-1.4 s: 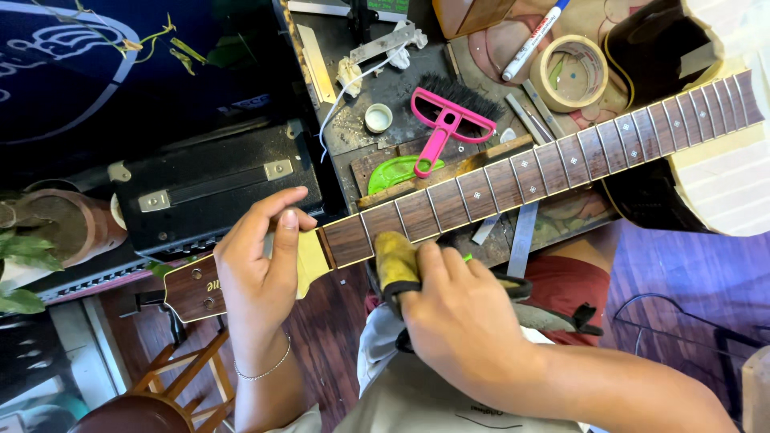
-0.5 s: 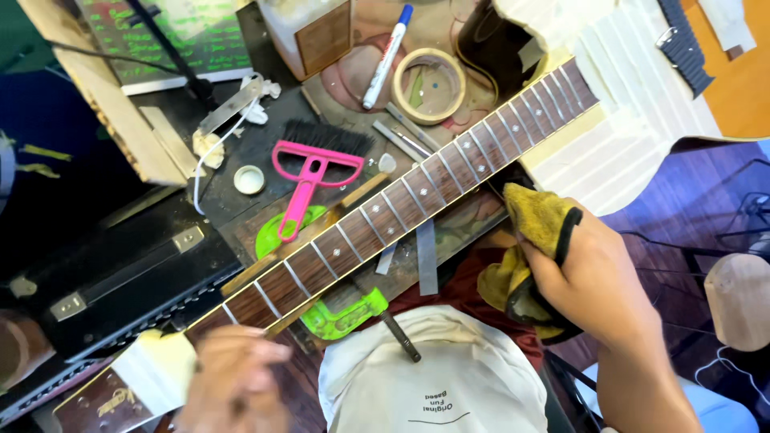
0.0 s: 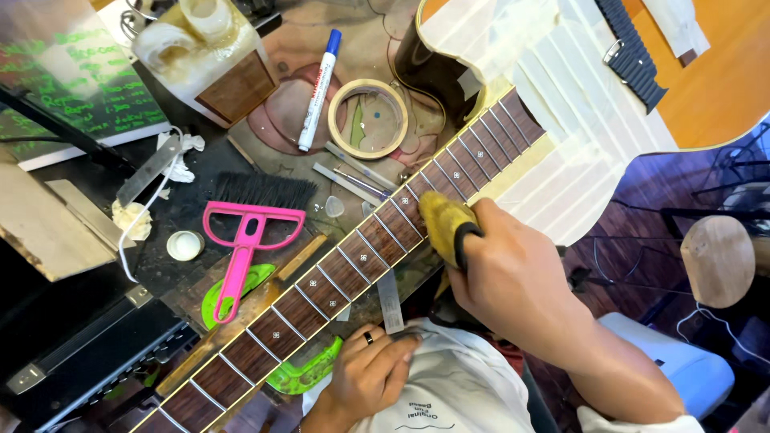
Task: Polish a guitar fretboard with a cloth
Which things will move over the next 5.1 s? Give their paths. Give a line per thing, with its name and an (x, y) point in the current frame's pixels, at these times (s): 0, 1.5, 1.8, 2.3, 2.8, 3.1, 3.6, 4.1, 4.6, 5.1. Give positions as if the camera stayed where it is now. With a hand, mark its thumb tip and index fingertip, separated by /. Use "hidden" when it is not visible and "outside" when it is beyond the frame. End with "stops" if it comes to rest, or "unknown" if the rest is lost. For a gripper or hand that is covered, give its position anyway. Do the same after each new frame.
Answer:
yellow and grey polishing cloth: (452, 233) (446, 188) (475, 228) (469, 213) (460, 227) (450, 216) (472, 248) (440, 227) (480, 221) (503, 237)
left hand: (407, 351)/(420, 341) (401, 344)/(411, 330) stops
right hand: (454, 267)/(478, 259) (468, 218)/(474, 228) (494, 256)/(502, 269) (496, 236)/(502, 256) (483, 251)/(492, 266) (473, 240)/(485, 255) (493, 273)/(498, 292) (461, 256)/(471, 259) (504, 237)/(513, 259) (531, 267)/(542, 287)

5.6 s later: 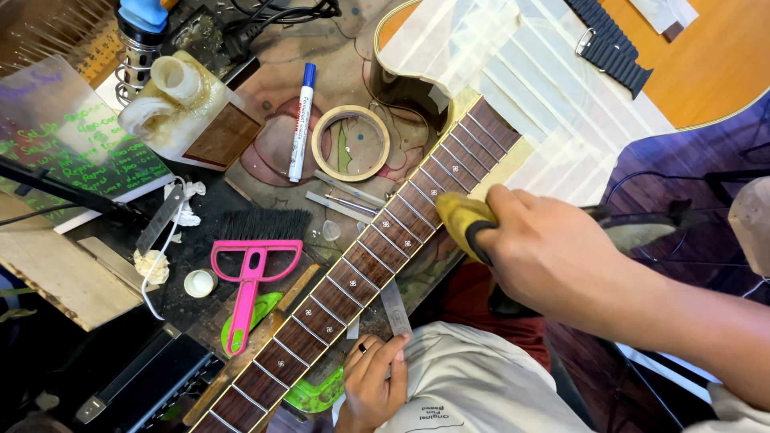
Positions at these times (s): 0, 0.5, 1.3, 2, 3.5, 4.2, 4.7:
yellow and grey polishing cloth: (469, 224) (468, 218) (446, 197) (487, 283) (468, 262) (472, 206) (489, 232)
right hand: (500, 249)/(502, 248) (493, 241)/(488, 243) (474, 223)/(480, 233) (461, 235)/(481, 227) (456, 218)/(483, 220) (488, 232)/(503, 233) (504, 263)/(527, 263)

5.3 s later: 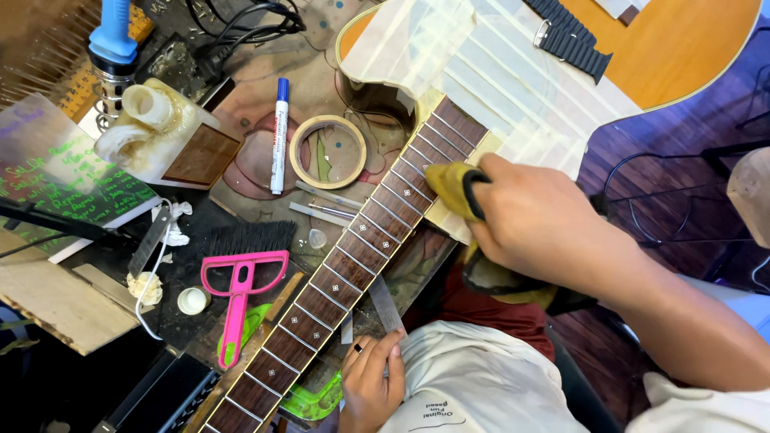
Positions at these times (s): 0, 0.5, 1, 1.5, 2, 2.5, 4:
yellow and grey polishing cloth: (463, 200) (471, 197) (503, 262) (490, 256) (461, 198) (484, 195) (521, 242)
right hand: (465, 222)/(495, 212) (491, 215)/(504, 212) (464, 207)/(481, 209) (460, 208)/(482, 206) (467, 218)/(491, 217) (506, 219)/(523, 218) (469, 187)/(505, 196)

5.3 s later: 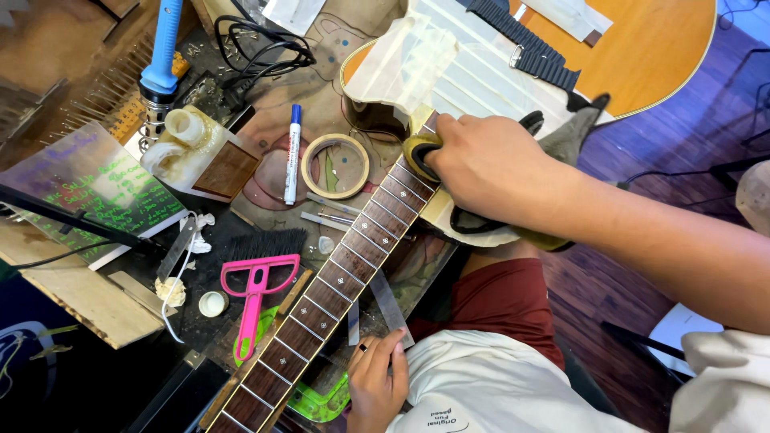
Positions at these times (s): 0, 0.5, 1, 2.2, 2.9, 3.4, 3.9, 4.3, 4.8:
yellow and grey polishing cloth: (463, 214) (475, 237) (515, 227) (531, 225) (492, 217) (474, 174) (487, 181) (463, 155) (520, 216)
right hand: (453, 164)/(463, 173) (434, 173)/(453, 170) (505, 187)/(528, 184) (474, 177)/(488, 186) (477, 169)/(488, 169) (498, 180)/(504, 190) (511, 188)/(514, 194) (490, 158)/(497, 165) (495, 167)/(510, 170)

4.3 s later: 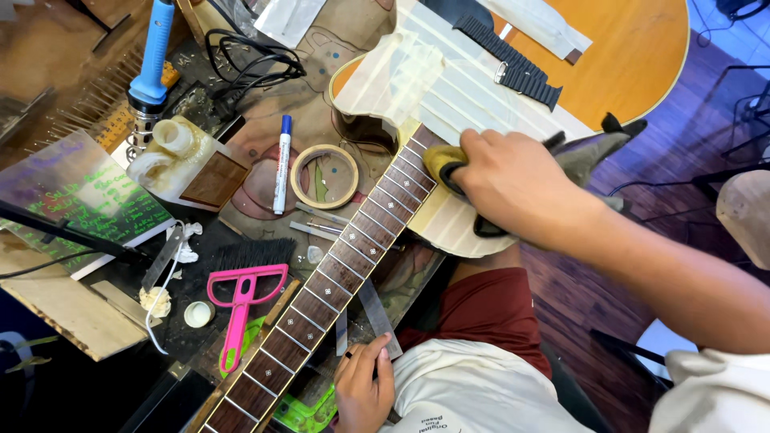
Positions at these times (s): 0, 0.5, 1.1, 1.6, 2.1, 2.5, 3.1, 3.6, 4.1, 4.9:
yellow and grey polishing cloth: (449, 170) (504, 230) (479, 214) (476, 213) (465, 228) (466, 231) (500, 227) (505, 205) (499, 213) (502, 210)
left hand: (380, 349)/(388, 337) (383, 350)/(388, 338) (382, 351)/(388, 337) (370, 339)/(375, 325) (372, 341)/(375, 328) (372, 343)/(376, 329) (377, 340)/(384, 328) stops
right hand: (475, 173)/(481, 180) (479, 182)/(494, 185) (429, 157)/(461, 159) (432, 155)/(463, 158) (434, 164)/(457, 171) (442, 174)/(467, 182) (481, 179)/(496, 180) (453, 161)/(481, 166) (457, 159)/(485, 158) (458, 157)/(479, 154)

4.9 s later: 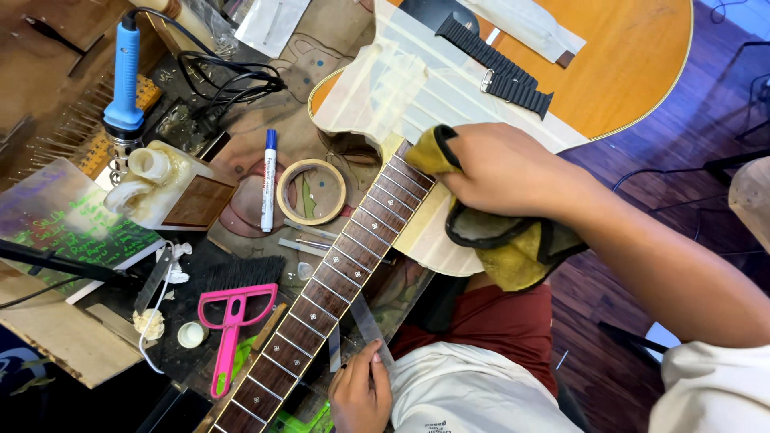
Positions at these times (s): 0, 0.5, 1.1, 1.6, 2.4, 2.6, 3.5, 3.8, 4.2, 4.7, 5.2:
yellow and grey polishing cloth: (491, 229) (472, 230) (462, 228) (499, 249) (427, 167) (435, 162) (500, 259) (450, 241) (455, 244) (485, 276) (495, 286)
right hand: (444, 174)/(466, 170) (419, 165)/(436, 176) (412, 164)/(440, 172) (465, 202)/(485, 214) (455, 171)/(461, 180) (457, 169)/(462, 174) (457, 205)/(475, 207) (413, 180)/(448, 190) (420, 184)/(450, 192) (452, 219)/(470, 215) (454, 226)/(481, 226)

